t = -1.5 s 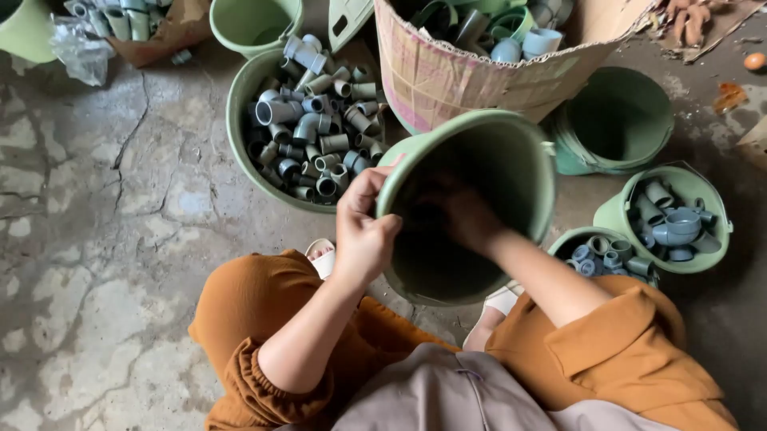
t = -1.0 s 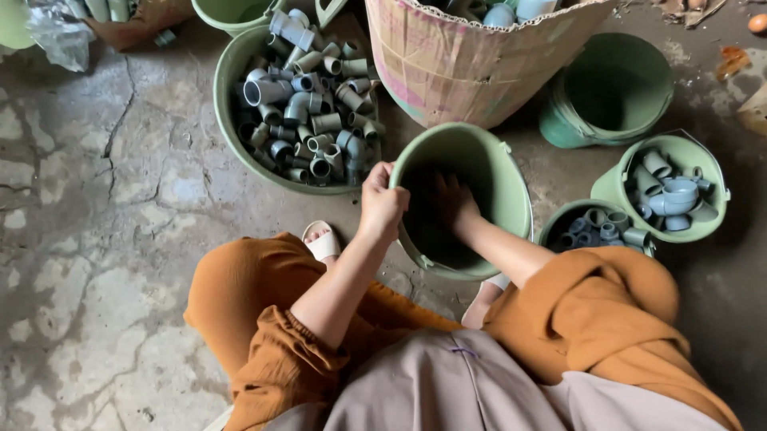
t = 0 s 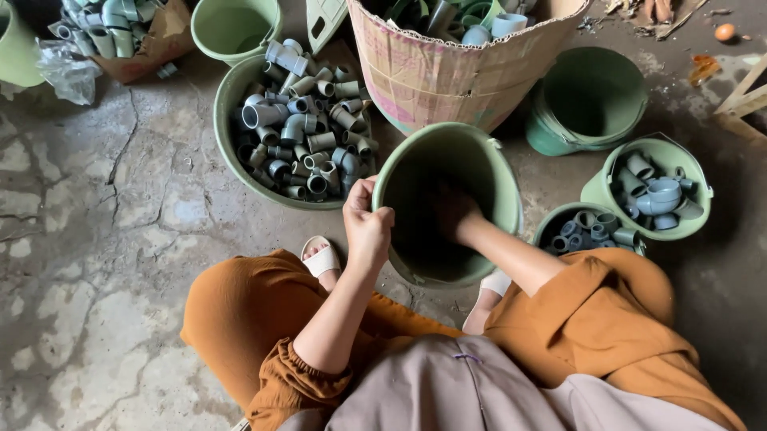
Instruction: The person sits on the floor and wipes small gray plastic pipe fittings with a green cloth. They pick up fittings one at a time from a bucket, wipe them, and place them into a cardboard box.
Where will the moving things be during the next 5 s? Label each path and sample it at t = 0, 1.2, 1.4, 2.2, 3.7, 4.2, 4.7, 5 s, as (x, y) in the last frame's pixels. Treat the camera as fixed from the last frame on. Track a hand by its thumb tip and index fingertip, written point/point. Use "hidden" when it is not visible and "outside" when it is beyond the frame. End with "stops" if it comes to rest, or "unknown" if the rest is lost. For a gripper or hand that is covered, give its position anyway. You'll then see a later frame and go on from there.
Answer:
empty light green bucket: (448, 204) (449, 221) (452, 210) (457, 210) (454, 203) (421, 180) (460, 188) (449, 198)
green cloth with dark backing: hidden (428, 176) (429, 172) (433, 147) (428, 249) (563, 201) (553, 234) (508, 234)
left hand: (390, 220)/(381, 204) (382, 223)/(385, 209) (392, 216)/(387, 205) (400, 191)/(393, 209) (404, 192)/(397, 211) (342, 174)/(339, 194) (400, 187)/(365, 189) (469, 244)/(465, 226)
right hand: (437, 210)/(428, 199) (439, 183)/(418, 178) (447, 229)/(450, 223) (435, 163)/(428, 143) (423, 247)/(415, 217) (567, 195)/(558, 176) (532, 180)/(537, 184) (487, 182)/(496, 186)

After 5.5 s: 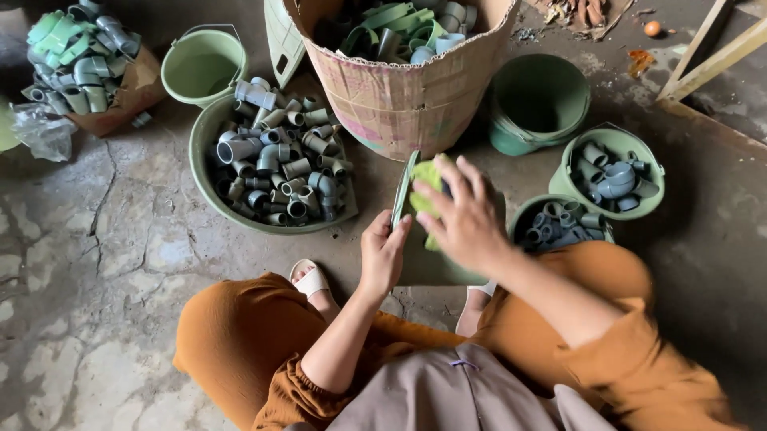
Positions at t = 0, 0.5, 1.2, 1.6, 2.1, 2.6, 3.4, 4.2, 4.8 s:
empty light green bucket: (446, 227) (442, 214) (417, 187) (416, 177) (433, 223) (425, 217) (414, 208) (544, 92) (542, 94)
green cloth with dark backing: (428, 194) (408, 208) (422, 202) (434, 221) (482, 152) (475, 147) (649, 132) (678, 142) (511, 161)
left hand: (409, 218)/(409, 231) (374, 199)/(381, 207) (348, 200)/(359, 206) (351, 197)/(366, 202) (371, 204)/(368, 201) (344, 200)/(345, 194) (435, 233)/(419, 223) (534, 145)/(542, 138) (510, 159)/(507, 140)
right hand: (420, 213)/(417, 186) (399, 244)/(387, 222) (415, 225)/(403, 215) (425, 236)/(419, 229) (483, 151)/(480, 135) (464, 148)/(460, 149) (684, 101)/(663, 101) (742, 106)/(710, 99) (540, 147)/(538, 107)

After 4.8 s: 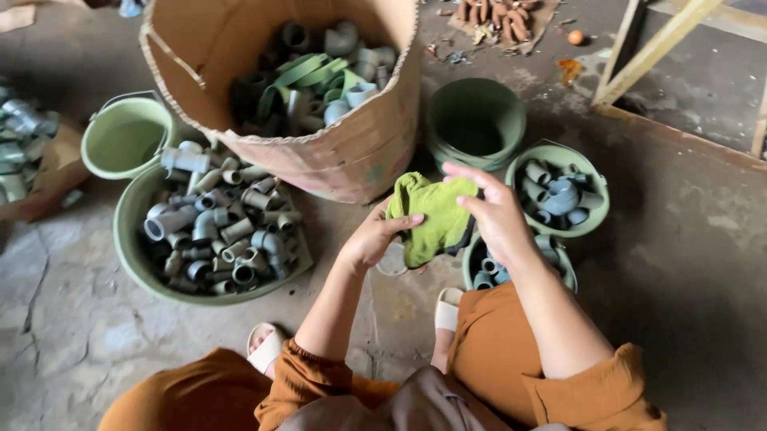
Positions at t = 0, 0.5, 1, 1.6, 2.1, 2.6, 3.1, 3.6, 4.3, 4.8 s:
green cloth with dark backing: (431, 218) (369, 246) (383, 253) (386, 244) (398, 264) (406, 252) (350, 214) (292, 236) (246, 252) (254, 253)
small green bucket of pipe fittings: (515, 266) (515, 266) (515, 266) (515, 266) (515, 266) (515, 266) (515, 266) (515, 264) (506, 266) (467, 250)
left hand: (429, 218)/(426, 194) (364, 230)/(357, 206) (405, 268)/(400, 256) (399, 243)/(413, 248) (407, 232)/(394, 229) (405, 217)/(393, 221) (373, 208)/(360, 231) (309, 203)/(298, 224) (243, 223)/(263, 233) (246, 224)/(270, 234)
right hand: (458, 200)/(448, 161) (371, 249)/(372, 209) (375, 205)/(398, 205) (393, 219)/(374, 172) (363, 185)/(380, 205) (374, 188)/(377, 195) (376, 218)/(375, 238) (447, 249)/(473, 240) (481, 260)/(475, 262) (440, 262)/(440, 261)

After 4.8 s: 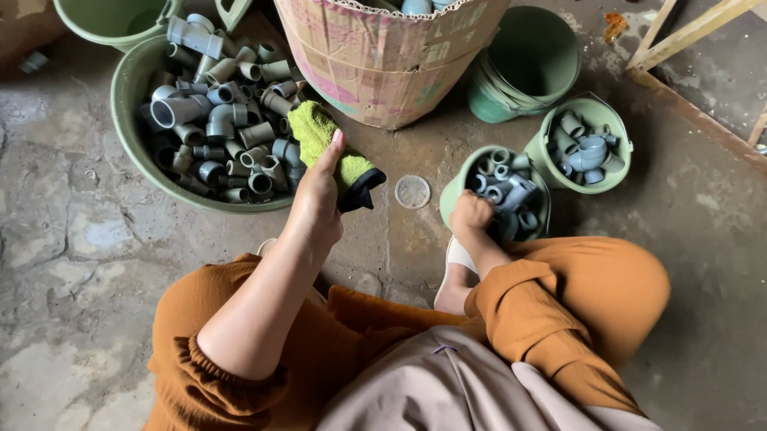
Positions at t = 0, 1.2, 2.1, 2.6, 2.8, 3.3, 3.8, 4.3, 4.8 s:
green cloth with dark backing: (333, 156) (390, 140) (452, 160) (425, 169) (439, 163) (540, 105) (548, 91) (469, 109) (435, 113)
small green bucket of pipe fittings: (497, 195) (422, 199) stops
small gray pipe fitting: hidden hidden hidden hidden hidden hidden (401, 182) (418, 113) (413, 114)
left hand: (346, 116)/(342, 139) (422, 171)/(376, 155) (451, 164)/(453, 154) (404, 160)/(400, 140) (420, 166)/(409, 147) (409, 123)/(398, 122) (419, 186)/(395, 184) (438, 119)/(419, 115) (421, 118)/(408, 106)
right hand: (464, 204)/(465, 203) (411, 163)/(405, 155) (467, 118)/(458, 97) (427, 176)/(419, 135) (447, 180)/(435, 153) (594, 62)/(519, 51) (570, 59)/(541, 45) (482, 99)/(474, 74) (441, 118)/(446, 97)

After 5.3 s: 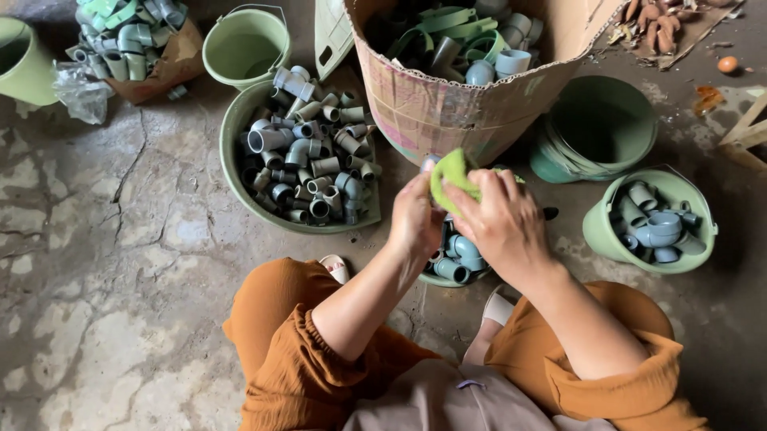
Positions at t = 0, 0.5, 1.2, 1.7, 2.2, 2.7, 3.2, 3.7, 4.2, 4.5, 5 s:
green cloth with dark backing: (459, 180) (483, 179) (464, 187) (464, 188) (462, 181) (468, 195) (462, 242) (508, 195) (602, 138) (608, 137) (618, 137)
small gray pipe fitting: (430, 165) (460, 167) (441, 158) (446, 164) (431, 166) (429, 167) (452, 165) (455, 179) (485, 57) (492, 18) hidden
left hand: (430, 171)/(439, 173) (478, 180)/(467, 152) (450, 162)/(438, 154) (466, 166)/(453, 151) (450, 166)/(435, 152) (459, 166)/(446, 147) (495, 176)/(469, 146) (482, 194)/(465, 170) (496, 24)/(490, 40) outside (485, 200)/(466, 213)
right hand: (457, 211)/(452, 189) (489, 182)/(486, 143) (468, 187)/(466, 157) (472, 182)/(460, 162) (450, 205)/(456, 167) (451, 205)/(454, 180) (456, 200)/(444, 192) (496, 189)/(496, 170) (627, 101)/(617, 106) (633, 101)/(620, 108) (645, 101)/(634, 100)

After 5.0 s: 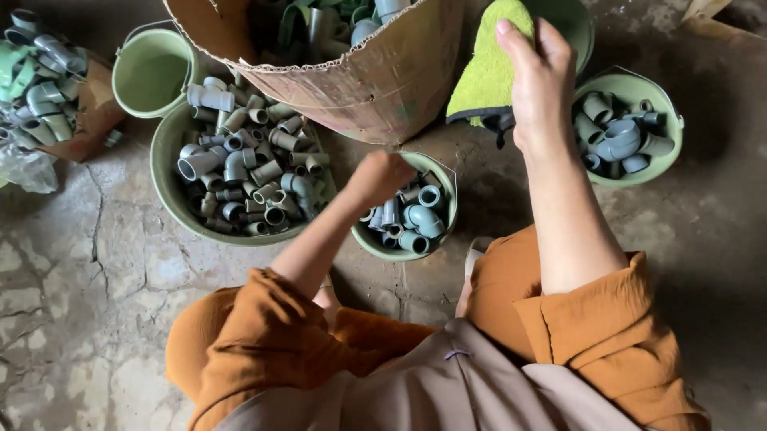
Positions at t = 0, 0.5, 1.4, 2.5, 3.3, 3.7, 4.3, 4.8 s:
green cloth with dark backing: (489, 72) (479, 68) (375, 165) (401, 126) (319, 188) (367, 204) (354, 167) (365, 201)
teal-gray pipe fitting: (413, 242) (414, 236) (352, 182) (332, 142) (325, 159) (322, 169) (321, 144) (310, 162)
left hand: (412, 167)/(397, 185) (413, 253)/(429, 235) (382, 187)/(356, 154) (299, 136)/(318, 117) (295, 153)/(327, 146) (334, 164)/(295, 141) (310, 155)/(322, 127) (333, 172)/(315, 136)
right hand: (500, 25)/(495, 26) (481, 28)/(476, 26) (375, 142)/(361, 129) (422, 108)/(403, 94) (325, 205)/(294, 170) (350, 164)/(337, 145) (340, 178)/(341, 125) (348, 162)/(337, 150)

